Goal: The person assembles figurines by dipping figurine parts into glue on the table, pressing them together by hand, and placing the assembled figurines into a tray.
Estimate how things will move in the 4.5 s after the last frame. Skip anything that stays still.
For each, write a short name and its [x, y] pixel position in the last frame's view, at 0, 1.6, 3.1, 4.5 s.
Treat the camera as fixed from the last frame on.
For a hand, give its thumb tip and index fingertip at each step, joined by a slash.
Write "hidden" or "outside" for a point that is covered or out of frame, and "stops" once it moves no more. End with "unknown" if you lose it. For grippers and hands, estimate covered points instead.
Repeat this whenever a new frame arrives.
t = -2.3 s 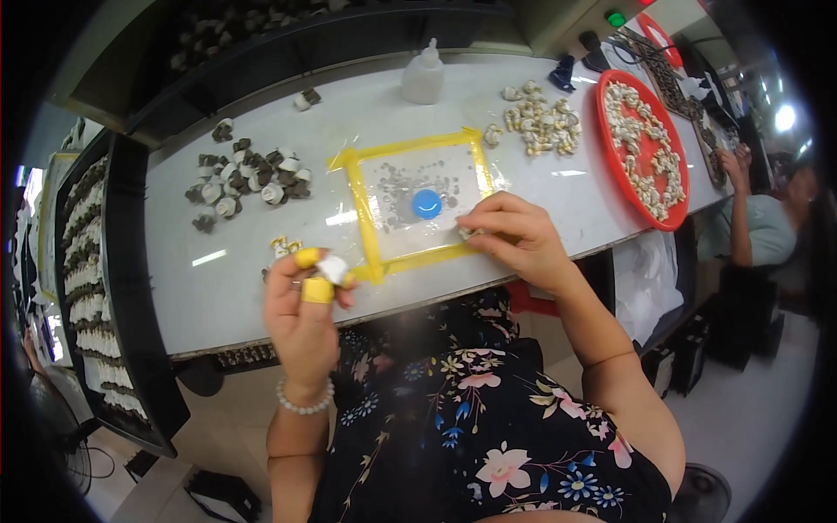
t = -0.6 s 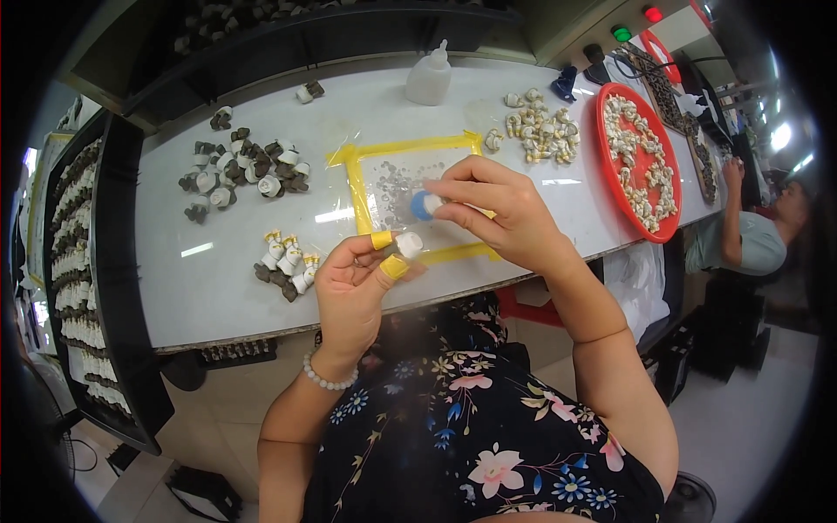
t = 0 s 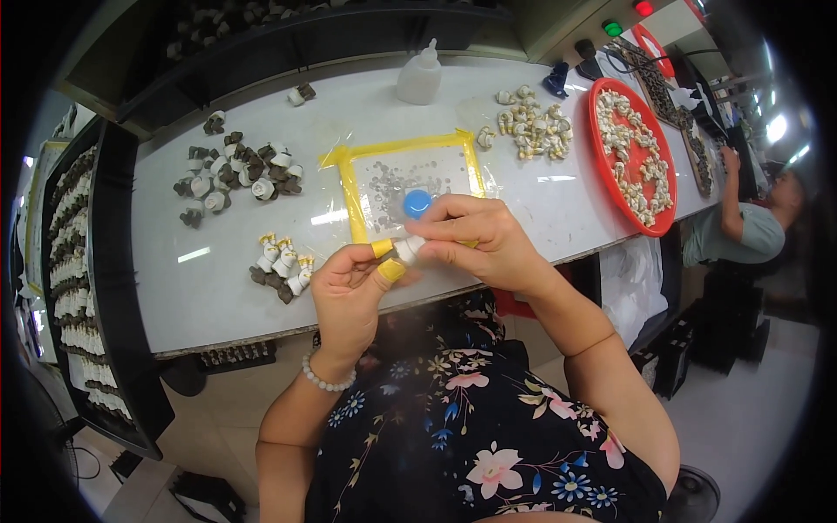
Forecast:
white and brown figurine base: [400, 252] [304, 300] [300, 286] hidden
white and gold figurine top: [417, 245] [317, 278] [313, 265] hidden
bunch of assembled figurines: [281, 267] [281, 266] [282, 265] [72, 376]
left hand: [393, 263]/[390, 244] [317, 302]/[291, 294] [312, 291]/[261, 257] [78, 373]/[69, 380]
right hand: [426, 254]/[410, 228] [497, 203]/[490, 191] [498, 203]/[492, 193] [506, 189]/[496, 180]

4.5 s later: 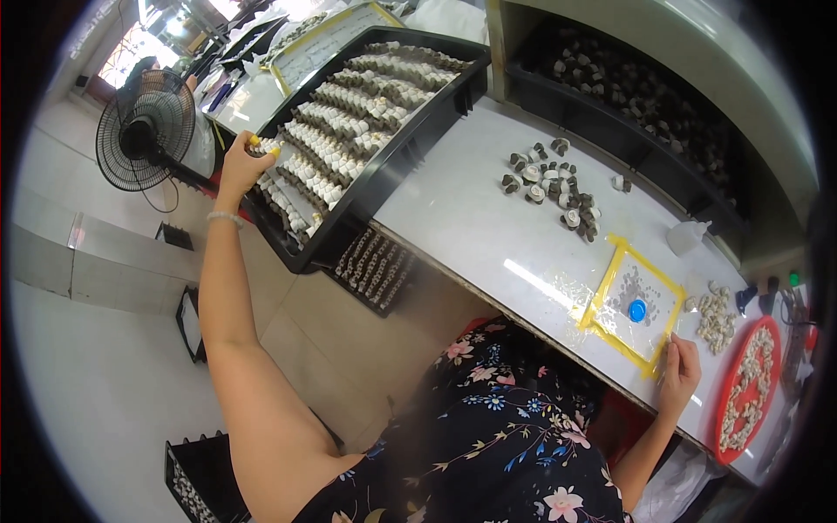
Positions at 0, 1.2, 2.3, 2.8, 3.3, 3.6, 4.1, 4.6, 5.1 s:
white and brown figurine base: [510, 183] [510, 183] [510, 183] [472, 191] [586, 297] [595, 302] [599, 310] [604, 314] [605, 317]
white and gold figurine top: [691, 305] [691, 305] [691, 305] [691, 305] [689, 296] [676, 313] [655, 335] [646, 317] [640, 308]
left hand: [274, 153]/[256, 147] [268, 153]/[268, 144] [486, 243]/[492, 215] [479, 202]/[482, 186] [573, 280]/[588, 288] [582, 289]/[595, 293] [585, 297]/[597, 292] [592, 314]/[601, 300] [594, 322]/[601, 304]
right hand: [673, 348]/[672, 338] [676, 350]/[674, 340] [675, 350]/[677, 341] [690, 355]/[699, 343] [686, 312]/[689, 297] [671, 322]/[681, 309] [650, 349]/[658, 329] [644, 331]/[652, 312] [639, 325]/[640, 307]

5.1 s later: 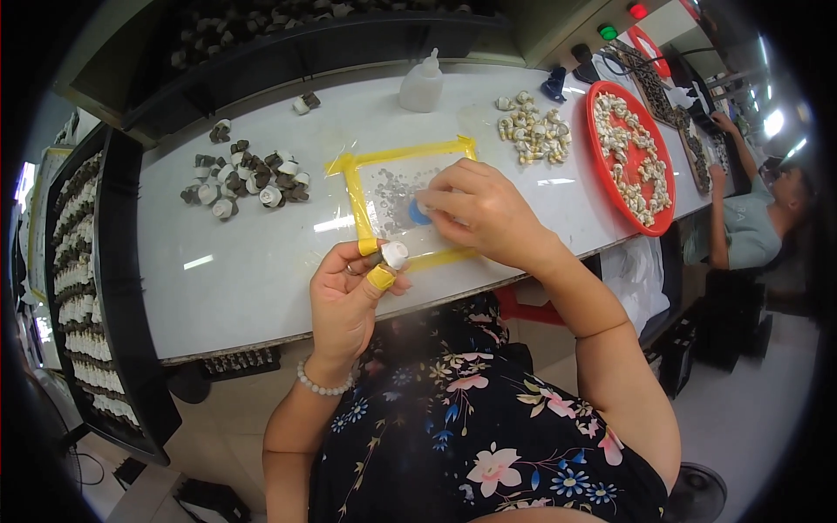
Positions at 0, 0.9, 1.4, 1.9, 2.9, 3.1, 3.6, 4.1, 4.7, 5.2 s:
white and brown figurine base: [391, 255] [395, 262] [395, 266] [84, 393] hidden hidden hidden hidden hidden hidden
white and gold figurine top: [424, 207] [414, 252] [413, 255] [83, 374] hidden hidden hidden hidden hidden hidden
white and brown figurine base: [224, 208] [224, 208] [224, 208] [224, 208] [224, 208] [224, 208] [225, 211] [269, 251] [279, 265] [374, 248]
white and gold figurine top: hidden hidden hidden hidden hidden hidden hidden [518, 151] [476, 195] [428, 207]
left hand: [384, 270]/[379, 242] [391, 273]/[385, 250] [399, 271]/[394, 252] [94, 400]/[80, 389] [77, 373]/[74, 366] [75, 384]/[66, 375] [237, 228]/[228, 203] [281, 267]/[275, 240] [280, 274]/[269, 248] [367, 263]/[360, 230]
right hand: [443, 217]/[426, 202] [431, 260]/[408, 237] [432, 259]/[415, 239] [503, 177]/[494, 160] [501, 175]/[492, 158] [492, 178]/[484, 160] [542, 176]/[542, 154] [516, 162]/[522, 150] [484, 205]/[483, 188] [444, 215]/[435, 199]

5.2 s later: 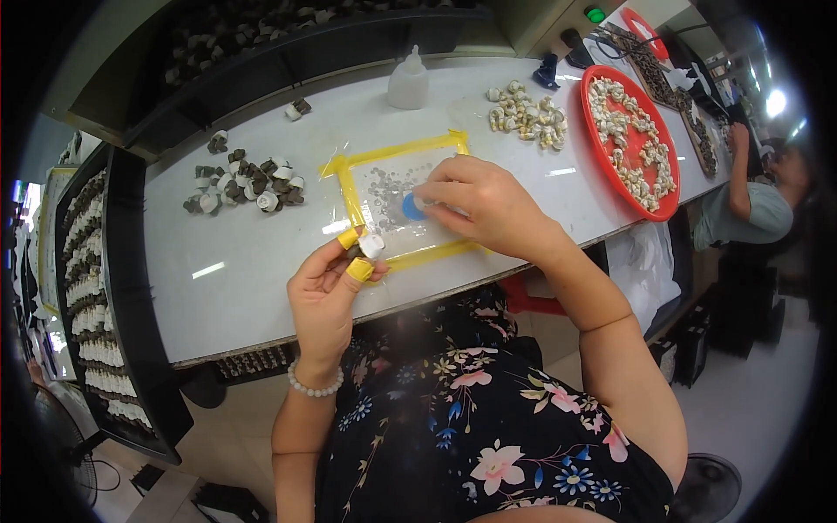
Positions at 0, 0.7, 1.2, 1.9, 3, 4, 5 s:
white and brown figurine base: [368, 246] [387, 240] [389, 241] [395, 253] [247, 290] stops
white and gold figurine top: [422, 203] [418, 200] [407, 226] [408, 247] [252, 267] stops
white and brown figurine base: hidden hidden hidden hidden [283, 179] [298, 211] [383, 247]
white and gold figurine top: hidden hidden hidden hidden [457, 188] [448, 202] [425, 201]
left hand: [362, 262]/[355, 229] [379, 256]/[374, 230] [381, 255]/[376, 230] [380, 268]/[376, 249] [300, 215]/[301, 186] [298, 221]/[295, 197] [379, 264]/[370, 231]
right hand: [437, 210]/[427, 194] [435, 210]/[424, 191] [427, 234]/[410, 210] [428, 248]/[413, 226] [481, 198]/[466, 183] [458, 213]/[449, 194] [438, 212]/[426, 190]

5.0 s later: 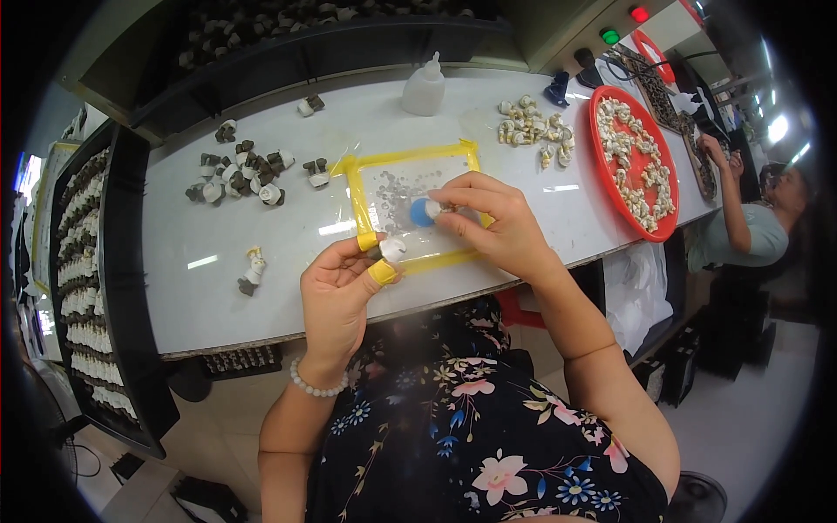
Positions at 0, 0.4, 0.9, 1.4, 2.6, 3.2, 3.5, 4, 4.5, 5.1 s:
white and brown figurine base: [388, 250] [403, 241] [409, 250] [337, 292] [270, 288] stops
white and gold figurine top: [433, 208] [431, 221] [425, 241] [349, 278] [276, 274] [272, 268] stops
white and brown figurine base: [271, 195] [271, 195] [271, 195] [271, 195] [271, 195] [271, 195] [271, 195] [291, 209] [338, 253] [345, 260]
white and gold figurine top: hidden hidden hidden hidden [515, 184] [518, 183] [515, 184] [450, 202] [433, 209] [434, 199]
left hand: [384, 267]/[376, 234] [394, 259]/[385, 224] [402, 268]/[396, 240] [333, 309]/[327, 293] [285, 296]/[266, 290] [279, 289]/[252, 266] [282, 289]/[246, 263] [283, 228]/[279, 200] [325, 272]/[331, 233] [341, 280]/[338, 248]
right hand: [445, 219]/[435, 196] [441, 231]/[428, 204] [437, 256]/[422, 230] [516, 185]/[521, 175] [517, 195]/[514, 171] [519, 196]/[519, 174] [521, 194]/[520, 171] [466, 209]/[455, 186] [445, 215]/[432, 200] [445, 208]/[433, 188]

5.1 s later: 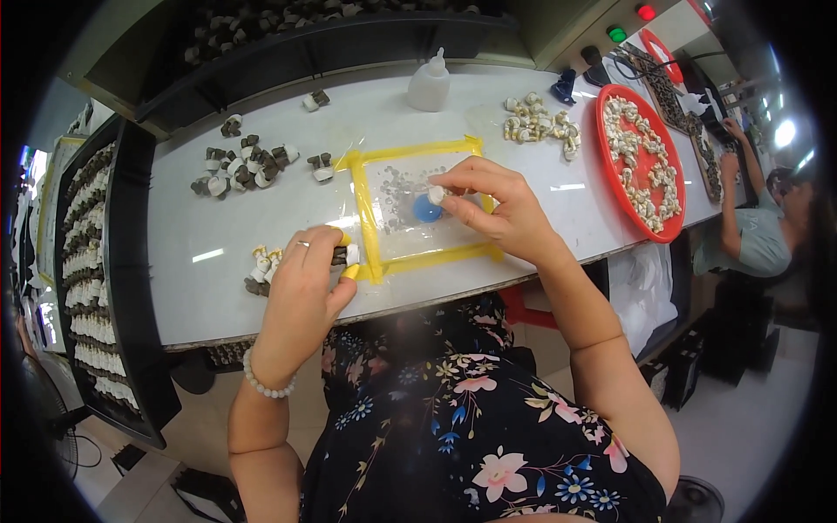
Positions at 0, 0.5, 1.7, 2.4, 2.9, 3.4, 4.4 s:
white and brown figurine base: [347, 255] [400, 241] [399, 242] [398, 242] [402, 244] [369, 284] [279, 290]
white and gold figurine top: [437, 195] [434, 195] [441, 201] [434, 222] [419, 237] [374, 271] [296, 266]
left hand: [342, 275]/[340, 243] [396, 261]/[388, 228] [400, 267]/[385, 237] [396, 265]/[385, 237] [396, 263]/[390, 242] [366, 301]/[358, 286] [298, 298]/[262, 284]
right hand: [448, 204]/[436, 183] [449, 207]/[435, 183] [453, 210]/[442, 187] [445, 229]/[428, 205] [435, 247]/[413, 223] [514, 185]/[511, 175] [505, 212]/[502, 189]

